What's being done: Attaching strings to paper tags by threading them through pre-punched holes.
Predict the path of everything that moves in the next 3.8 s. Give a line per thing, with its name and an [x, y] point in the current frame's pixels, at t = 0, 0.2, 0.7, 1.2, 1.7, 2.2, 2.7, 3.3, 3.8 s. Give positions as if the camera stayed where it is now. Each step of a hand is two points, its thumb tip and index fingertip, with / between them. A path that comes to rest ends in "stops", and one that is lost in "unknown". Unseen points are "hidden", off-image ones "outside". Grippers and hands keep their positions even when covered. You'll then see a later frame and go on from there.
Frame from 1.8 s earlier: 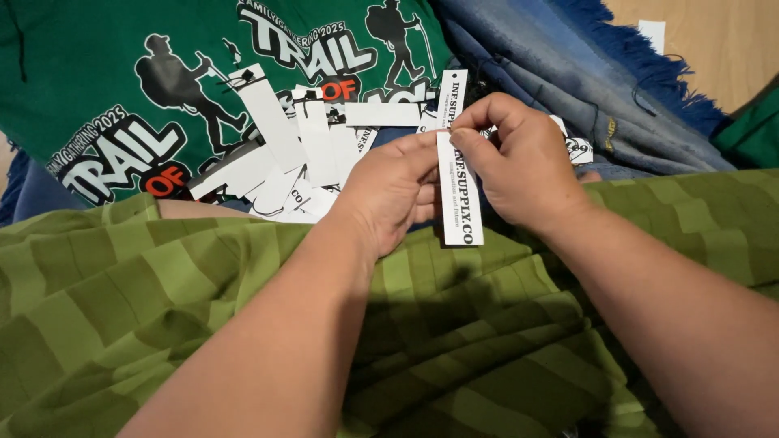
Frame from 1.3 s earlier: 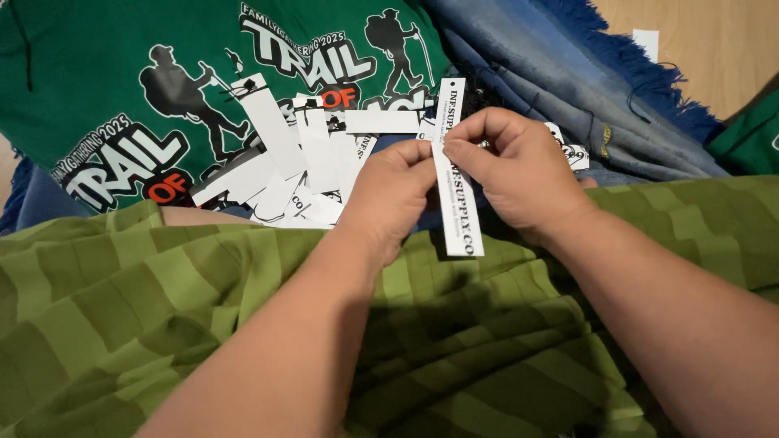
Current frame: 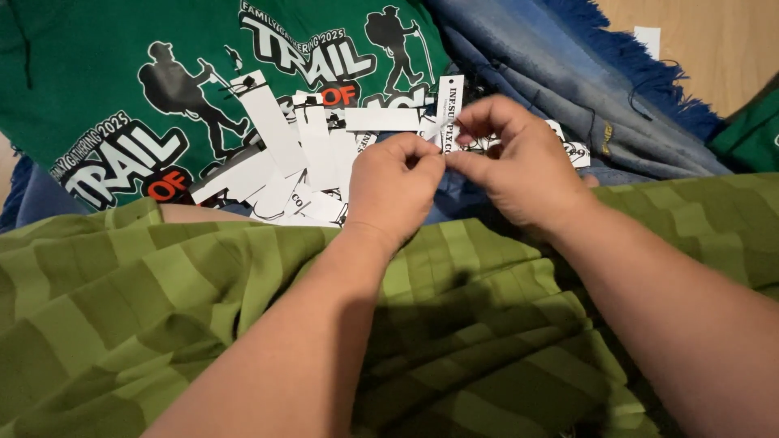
white printed paper tag: [436, 134] [402, 124] [409, 154] [416, 184] [426, 189] [426, 190] [427, 186] [442, 187] [431, 183]
thin black string: hidden hidden hidden [492, 121] [466, 134] [440, 147] [439, 148] [446, 143] [438, 143]
left hand: [432, 161]/[440, 162] [429, 159]/[437, 165] [455, 176]/[453, 172] [419, 140]/[424, 136] [427, 151]/[428, 147] [433, 146]/[438, 141] [433, 132]/[419, 128] [438, 145]/[448, 149] [422, 140]/[426, 140]
right hand: [449, 162]/[455, 126] [465, 160]/[437, 115] [459, 148]/[451, 147] [581, 98]/[582, 93] [489, 131]/[493, 83] [451, 160]/[446, 147] [444, 153]/[446, 152] [450, 159]/[451, 149] [450, 146]/[445, 145]

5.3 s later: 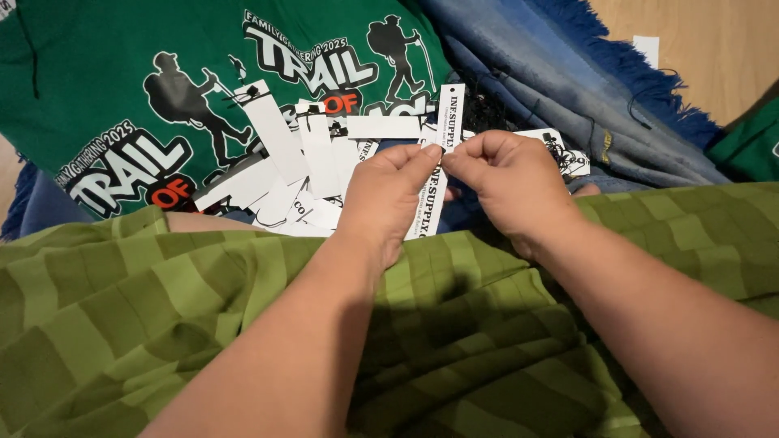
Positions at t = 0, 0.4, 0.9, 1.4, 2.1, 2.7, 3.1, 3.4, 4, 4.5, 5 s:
white printed paper tag: [430, 198] [449, 193] [446, 194] [446, 189] [426, 191] [443, 208] [423, 211] [427, 214] [440, 211] [460, 214] [477, 193]
thin black string: [444, 152] [445, 150] [445, 148] [448, 146] [438, 159] [455, 155] [435, 168] [437, 162] [442, 149] [449, 147] [455, 146]
left hand: [433, 152]/[436, 157] [446, 150]/[445, 148] [433, 153]/[441, 157] [435, 147]/[441, 147] [420, 138]/[439, 147] [461, 165]/[461, 163] [431, 160]/[436, 156] [423, 160]/[433, 152] [428, 158]/[439, 149] [435, 163]/[435, 156] [434, 173]/[436, 147]
right hand: [447, 163]/[444, 163] [456, 156]/[445, 156] [462, 159]/[457, 156] [464, 149]/[462, 153] [451, 168]/[446, 165] [469, 148]/[465, 156] [442, 177]/[433, 160] [442, 174]/[438, 158] [456, 156]/[458, 160] [461, 153]/[461, 160] [476, 142]/[473, 144]

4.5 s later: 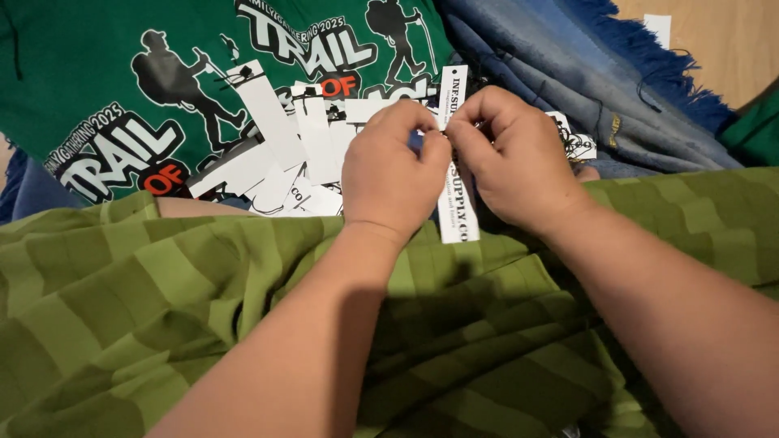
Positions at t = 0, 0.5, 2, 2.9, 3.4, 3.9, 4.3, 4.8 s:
white printed paper tag: [456, 195] [475, 173] [325, 152] stops
white printed paper tag: [453, 95] [453, 95] [453, 95] [453, 95] [453, 95] [453, 95] [453, 95] [439, 137]
left hand: [431, 140]/[431, 134] [430, 152]/[432, 124] [434, 151]/[437, 149] [409, 133]/[412, 128] [425, 132]/[432, 118] [432, 135]/[413, 118] [430, 156]/[410, 136] [428, 159]/[431, 127]
right hand: [458, 131]/[458, 138] [474, 119]/[470, 122] [476, 127]/[465, 120] [514, 91]/[504, 87] [506, 129]/[492, 52] [483, 107]/[478, 119] [502, 97]/[504, 107] [493, 104]/[489, 111]

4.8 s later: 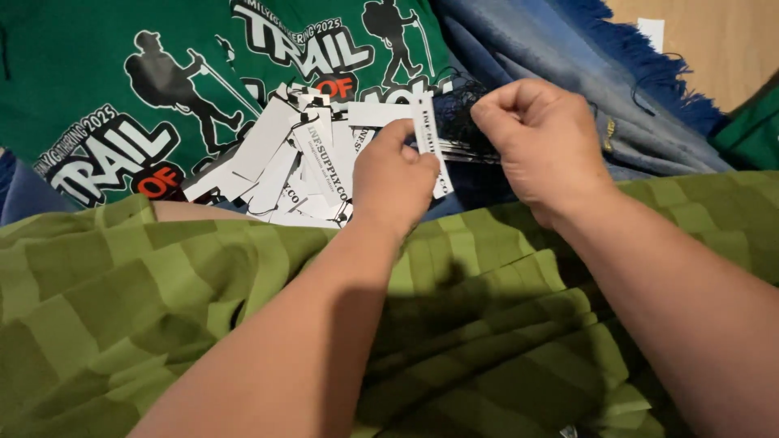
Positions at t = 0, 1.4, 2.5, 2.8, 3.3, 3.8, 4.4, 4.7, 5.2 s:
white printed paper tag: [431, 144] [434, 154] [442, 138] [448, 137] [435, 180] [440, 186] [392, 157] [392, 164] [396, 157]
thin black string: hidden [461, 100] [461, 112] [478, 110] hidden hidden [381, 108] [387, 110] [376, 108]
left hand: [420, 165]/[423, 134] [435, 130]/[445, 139] [444, 152]/[447, 123] [449, 154]/[455, 124] [442, 140]/[455, 137] [439, 142]/[453, 142] [368, 111]/[397, 109] [375, 108]/[391, 116] [359, 107]/[371, 111]
right hand: [482, 111]/[479, 118] [486, 104]/[481, 108] [480, 109]/[478, 118] [477, 116]/[473, 118] [465, 134]/[458, 126] [468, 138]/[459, 135] [473, 145]/[476, 141] [506, 124]/[503, 120] [493, 138]/[483, 79]

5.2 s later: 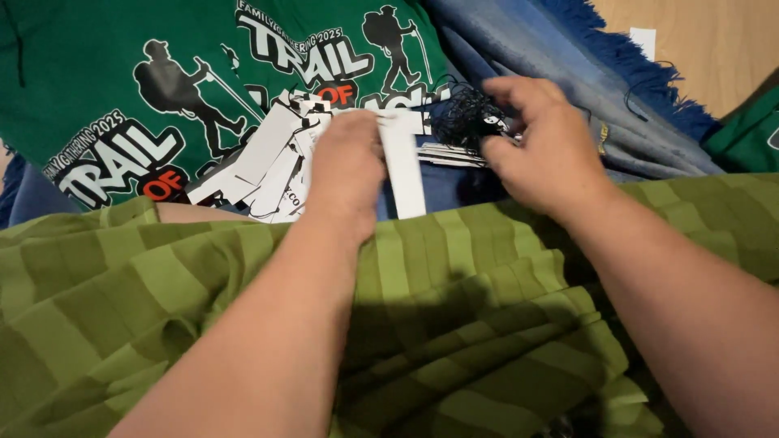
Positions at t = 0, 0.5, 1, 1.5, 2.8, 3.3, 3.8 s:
white printed paper tag: [403, 164] [458, 193] [503, 164] [422, 177] [423, 175] [429, 177] [437, 186]
thin black string: [383, 116] [443, 115] [515, 114] [467, 136] [434, 134] [440, 133] hidden
left hand: [366, 115]/[378, 118] [344, 115]/[363, 113] [430, 173]/[437, 176] [419, 147]/[428, 139] [422, 139]/[432, 129] [431, 146]/[446, 147] [437, 126]/[460, 148]
right hand: [499, 145]/[489, 88] [475, 167]/[464, 158] [501, 99]/[490, 106] [461, 127]/[437, 107] [452, 148]/[439, 143] [463, 142]/[459, 142] [452, 141]/[447, 144]

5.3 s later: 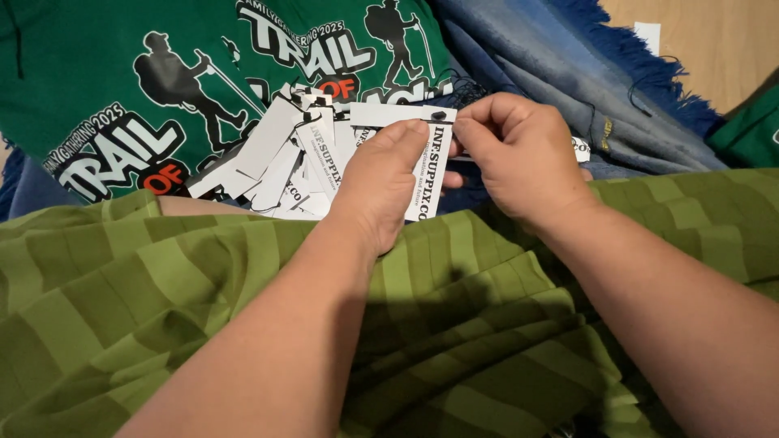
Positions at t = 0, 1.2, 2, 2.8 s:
white printed paper tag: [431, 168] [434, 177] [441, 186] [433, 181]
thin black string: [442, 120] hidden [451, 136] [442, 133]
left hand: [424, 128]/[442, 125] [429, 118]/[466, 154] [457, 148]/[463, 158] [432, 132]/[437, 129]
right hand: [464, 129]/[456, 133] [442, 138]/[442, 152] [467, 127]/[467, 131] [453, 141]/[461, 150]

